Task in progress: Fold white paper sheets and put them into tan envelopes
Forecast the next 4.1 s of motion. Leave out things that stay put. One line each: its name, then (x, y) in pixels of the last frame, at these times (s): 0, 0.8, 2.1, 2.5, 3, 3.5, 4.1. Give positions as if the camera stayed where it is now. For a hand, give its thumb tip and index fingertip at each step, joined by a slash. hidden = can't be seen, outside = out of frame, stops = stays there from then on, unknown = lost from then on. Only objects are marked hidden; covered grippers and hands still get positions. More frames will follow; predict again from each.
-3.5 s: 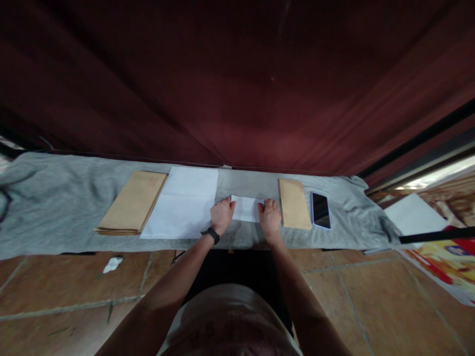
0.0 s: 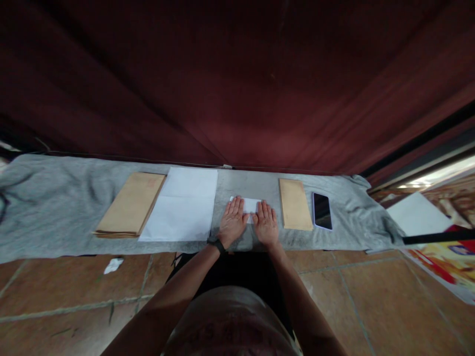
folded white paper: (249, 211) (248, 210) (247, 211) (247, 211) (247, 211) (248, 211) (245, 184)
left hand: (247, 215)/(243, 201) (246, 217)/(242, 202) (240, 219)/(237, 204) (241, 220)/(236, 204) (241, 219)/(237, 204) (241, 220)/(236, 204) (230, 217)/(226, 200)
right hand: (254, 216)/(259, 204) (250, 215)/(253, 203) (244, 214)/(244, 202) (253, 210)/(254, 199) (254, 204)/(254, 196) (254, 203)/(254, 200) (262, 190)/(258, 187)

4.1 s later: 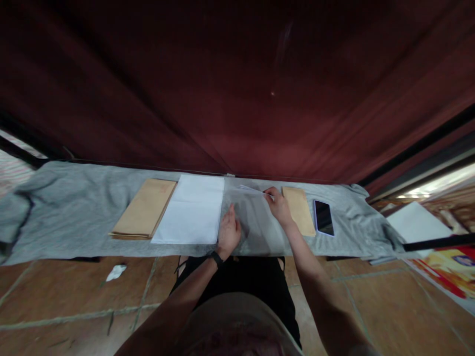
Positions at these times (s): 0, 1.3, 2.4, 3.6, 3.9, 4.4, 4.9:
folded white paper: (251, 191) (253, 219) stops
left hand: (236, 222)/(233, 205) (260, 226)/(257, 213) (250, 227)/(243, 212) (251, 242)/(245, 223) stops
right hand: (267, 196)/(263, 193) (266, 235)/(258, 226) (261, 224)/(266, 211) (265, 225)/(270, 213) (268, 228)/(271, 216) (270, 225)/(270, 223) (267, 226)/(267, 230)

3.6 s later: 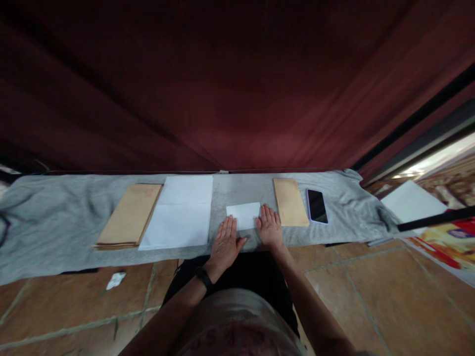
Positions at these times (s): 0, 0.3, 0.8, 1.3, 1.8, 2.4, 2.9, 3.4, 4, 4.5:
folded white paper: (243, 217) (244, 216) (245, 216) (246, 215) (246, 216) (246, 216) (248, 214) (254, 213) (253, 222) (250, 221)
left hand: (244, 238)/(236, 220) (244, 239)/(236, 220) (244, 239)/(237, 221) (244, 239)/(237, 221) (254, 234)/(249, 217) (254, 224)/(251, 210) (244, 224)/(238, 210) (231, 222)/(235, 214) (243, 221)/(247, 213) (251, 229)/(252, 216)
right hand: (258, 220)/(262, 208) (260, 222)/(263, 210) (262, 219)/(263, 217) (259, 221)/(260, 225) (258, 222)/(259, 224) (257, 221)/(259, 225) (260, 220)/(260, 222) (258, 218)/(251, 210) (239, 239)/(233, 236) (244, 243)/(237, 235)

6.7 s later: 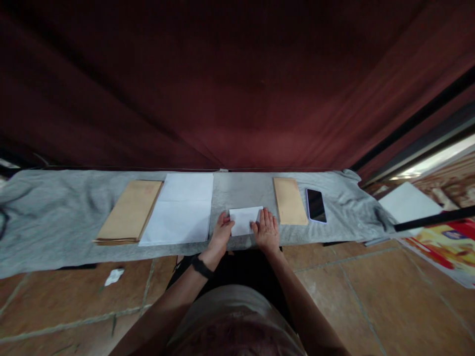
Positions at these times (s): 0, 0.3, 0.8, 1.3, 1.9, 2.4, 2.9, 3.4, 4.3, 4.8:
left hand: (232, 222)/(230, 210) (231, 221)/(228, 207) (228, 219)/(229, 207) (245, 223)/(240, 208) (241, 228)/(233, 211) (242, 234)/(241, 220) (239, 233)/(241, 221) (239, 233)/(242, 222) (231, 211)/(230, 209) (230, 210)/(231, 215)
right hand: (253, 224)/(262, 211) (253, 224)/(261, 211) (246, 225)/(249, 212) (249, 227)/(254, 212) (256, 229)/(263, 214) (257, 228)/(263, 215) (260, 228)/(262, 217) (263, 220)/(262, 219) (257, 222)/(256, 221) (257, 217)/(256, 220)

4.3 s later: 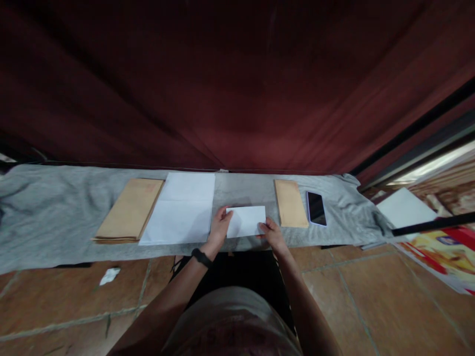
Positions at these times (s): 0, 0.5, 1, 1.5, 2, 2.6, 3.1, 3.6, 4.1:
folded white paper: (246, 222) (246, 224) (247, 221) (249, 217) (248, 220) (250, 220) (250, 220) (254, 216) (248, 218)
left hand: (233, 212)/(231, 209) (232, 211)/(232, 216) (230, 212)/(232, 216) (235, 219)/(235, 220) (234, 221)/(235, 215) (244, 230)/(236, 214) (237, 233)/(242, 219) (235, 227)/(244, 216) (234, 211)/(233, 201)
right hand: (259, 223)/(258, 223) (259, 219)/(257, 222) (260, 219)/(259, 222) (260, 223)/(260, 222) (261, 224)/(260, 220) (260, 224)/(261, 226) (262, 224)/(265, 215) (275, 224)/(267, 217) (262, 212)/(263, 219)

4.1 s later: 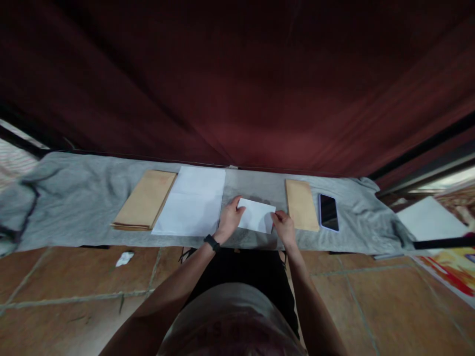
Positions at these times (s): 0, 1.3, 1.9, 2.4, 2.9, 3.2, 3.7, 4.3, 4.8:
tan envelope: (146, 198) (146, 198) (146, 197) (146, 196) (136, 190) (181, 203) (194, 203) stops
left hand: (242, 208)/(242, 198) (249, 230)/(242, 214) (152, 203)/(128, 197) (137, 208)/(119, 200) (129, 204)/(124, 204) (189, 216)/(186, 218) (238, 225)/(238, 215) (252, 221)/(246, 206) (249, 223)/(250, 207)
right hand: (271, 212)/(271, 219) (253, 225)/(254, 211) (252, 225)/(256, 210) (252, 224)/(256, 210) (252, 224)/(256, 210) (252, 223)/(256, 210) (253, 223)/(256, 209) (257, 222)/(261, 207) (253, 219)/(255, 207)

